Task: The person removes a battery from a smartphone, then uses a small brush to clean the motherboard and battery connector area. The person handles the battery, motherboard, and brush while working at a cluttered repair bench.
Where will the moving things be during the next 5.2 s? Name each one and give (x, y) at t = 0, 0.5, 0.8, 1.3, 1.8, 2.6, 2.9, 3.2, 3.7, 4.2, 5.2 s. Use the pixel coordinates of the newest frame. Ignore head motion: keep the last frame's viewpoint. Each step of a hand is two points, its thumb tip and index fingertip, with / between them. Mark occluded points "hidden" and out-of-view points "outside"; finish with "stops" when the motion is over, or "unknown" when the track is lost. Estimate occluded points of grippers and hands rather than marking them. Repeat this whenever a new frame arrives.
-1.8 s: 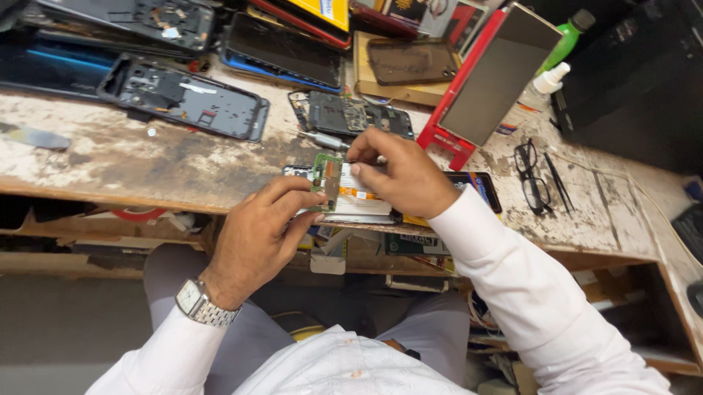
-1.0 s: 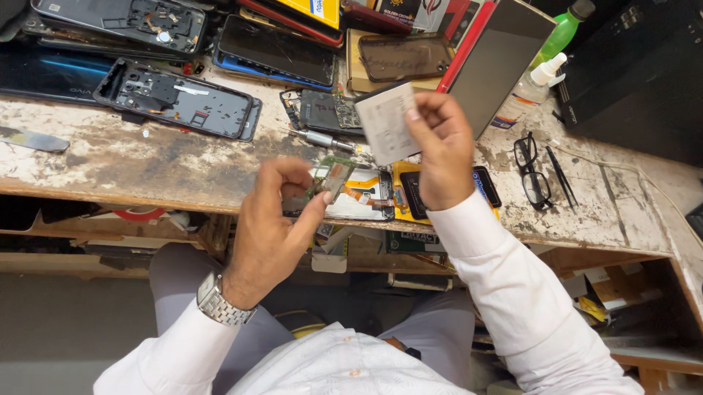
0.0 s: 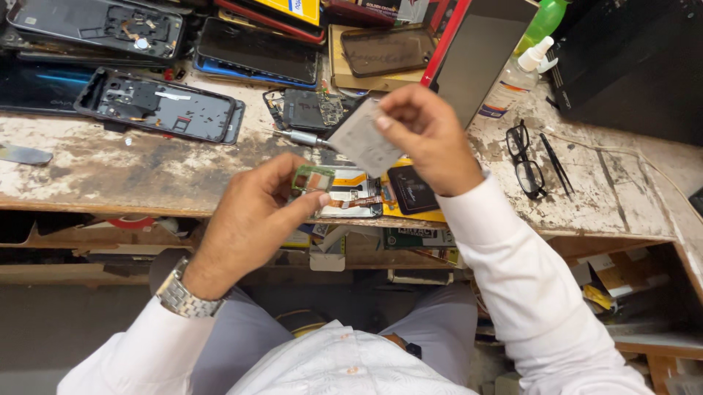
green phone motherboard with orange flex cable: (314, 181) (315, 172) (306, 167) (298, 178) (298, 182) (298, 180) (298, 180) (297, 180) (298, 183) (295, 176) (313, 162)
silver phone battery: (367, 137) (353, 165) (357, 159) (369, 174) (347, 192) (347, 185) (347, 185) (346, 185) (345, 190) (347, 173) hidden
left hand: (324, 198)/(316, 186) (330, 180)/(315, 170) (319, 180)/(305, 178) (305, 172)/(306, 163) (303, 168)/(310, 165) (303, 163)/(310, 161) (303, 163)/(310, 160) (304, 162)/(311, 161) (305, 165)/(316, 163) (298, 162)/(305, 134) (314, 180)/(329, 125)
right hand: (379, 121)/(382, 111) (353, 154)/(350, 142) (359, 144)/(355, 132) (361, 212)/(340, 140) (340, 228)/(318, 163) (346, 215)/(315, 160) (342, 214)/(314, 157) (344, 215)/(314, 161) (351, 217)/(313, 166) (340, 212)/(322, 153) (346, 178)/(333, 144)

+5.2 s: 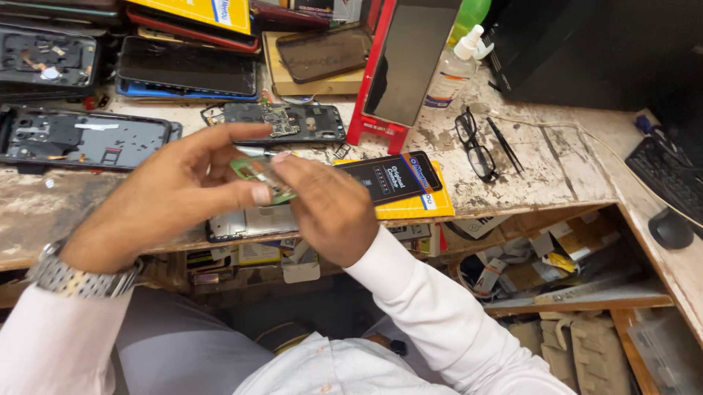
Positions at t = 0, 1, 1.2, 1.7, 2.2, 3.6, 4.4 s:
green phone motherboard with orange flex cable: (261, 178) (337, 94) (337, 93) (345, 94) (342, 90) (365, 86) (364, 79)
silver phone battery: hidden (334, 148) (336, 148) (338, 145) (339, 145) (356, 140) (343, 131)
left hand: (265, 196)/(275, 136) (318, 113)/(310, 122) (319, 114)/(308, 124) (327, 113)/(314, 123) (326, 110)/(314, 121) (343, 109)/(339, 111) (348, 95)/(329, 100)
right hand: (299, 189)/(278, 157) (364, 136)/(359, 120) (366, 135)/(362, 122) (388, 121)/(396, 97) (394, 126)/(400, 104) (204, 248)/(171, 238) (299, 265)/(292, 252)

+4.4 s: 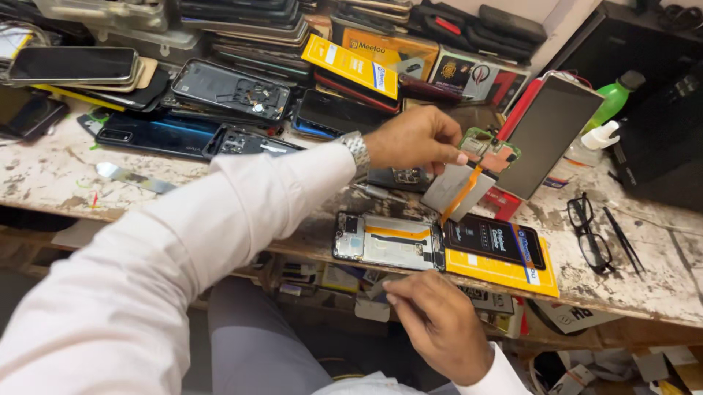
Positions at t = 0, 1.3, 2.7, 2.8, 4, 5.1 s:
green phone motherboard with orange flex cable: (490, 150) (461, 160) (470, 160) stops
black tweezers: (623, 239) (621, 240) (556, 216) (556, 216) (551, 220) (551, 219)
left hand: (471, 160)/(452, 162) (438, 169)/(428, 173) (446, 170)/(442, 175) stops
right hand: (395, 300)/(394, 285) (611, 247)/(630, 248) (512, 207)/(528, 197) stops

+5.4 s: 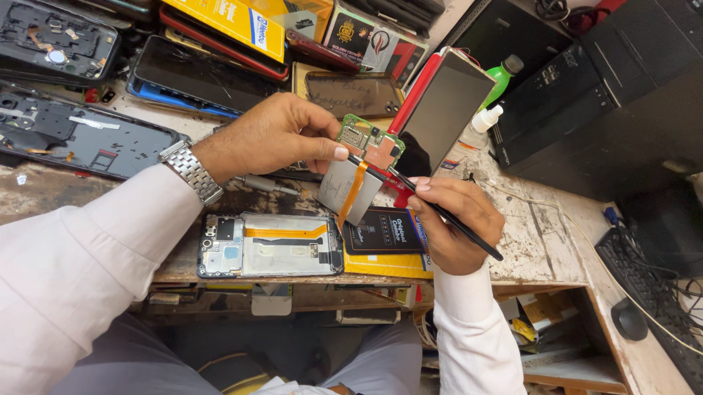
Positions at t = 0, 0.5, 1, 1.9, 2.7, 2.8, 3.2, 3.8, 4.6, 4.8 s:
black tweezers: (448, 215) (447, 215) (447, 215) (446, 215) (445, 220) (431, 211) (430, 231) (442, 221) (409, 195) (408, 195)
right hand: (410, 196)/(423, 189) (409, 196)/(423, 188) (411, 197)/(424, 190) (409, 196)/(420, 190) (410, 200)/(425, 193) (409, 202)/(425, 197) (404, 210)/(418, 202) (407, 204)/(421, 192) (373, 172)/(397, 152) (372, 171)/(397, 153)

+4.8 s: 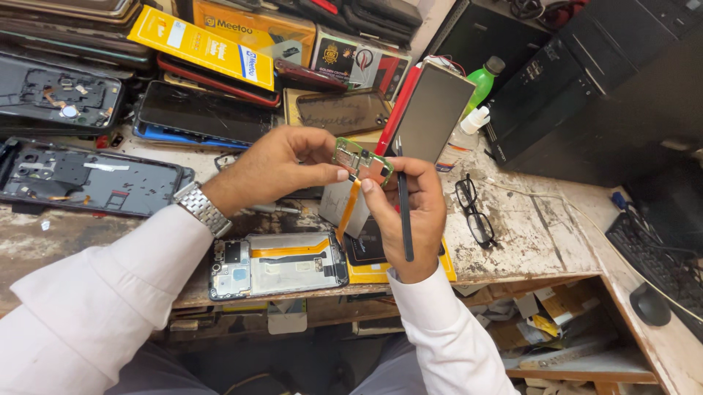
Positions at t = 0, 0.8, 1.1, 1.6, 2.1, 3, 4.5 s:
black tweezers: (404, 202) (463, 221) (459, 241) (408, 236) (409, 232) stops
left hand: (343, 175)/(347, 172) (357, 181)/(364, 176) (356, 178)/(365, 174) (356, 170)/(362, 168) stops
right hand: (367, 183)/(389, 163) (461, 201)/(450, 184) (434, 218)/(446, 206) (389, 210)/(402, 205) stops

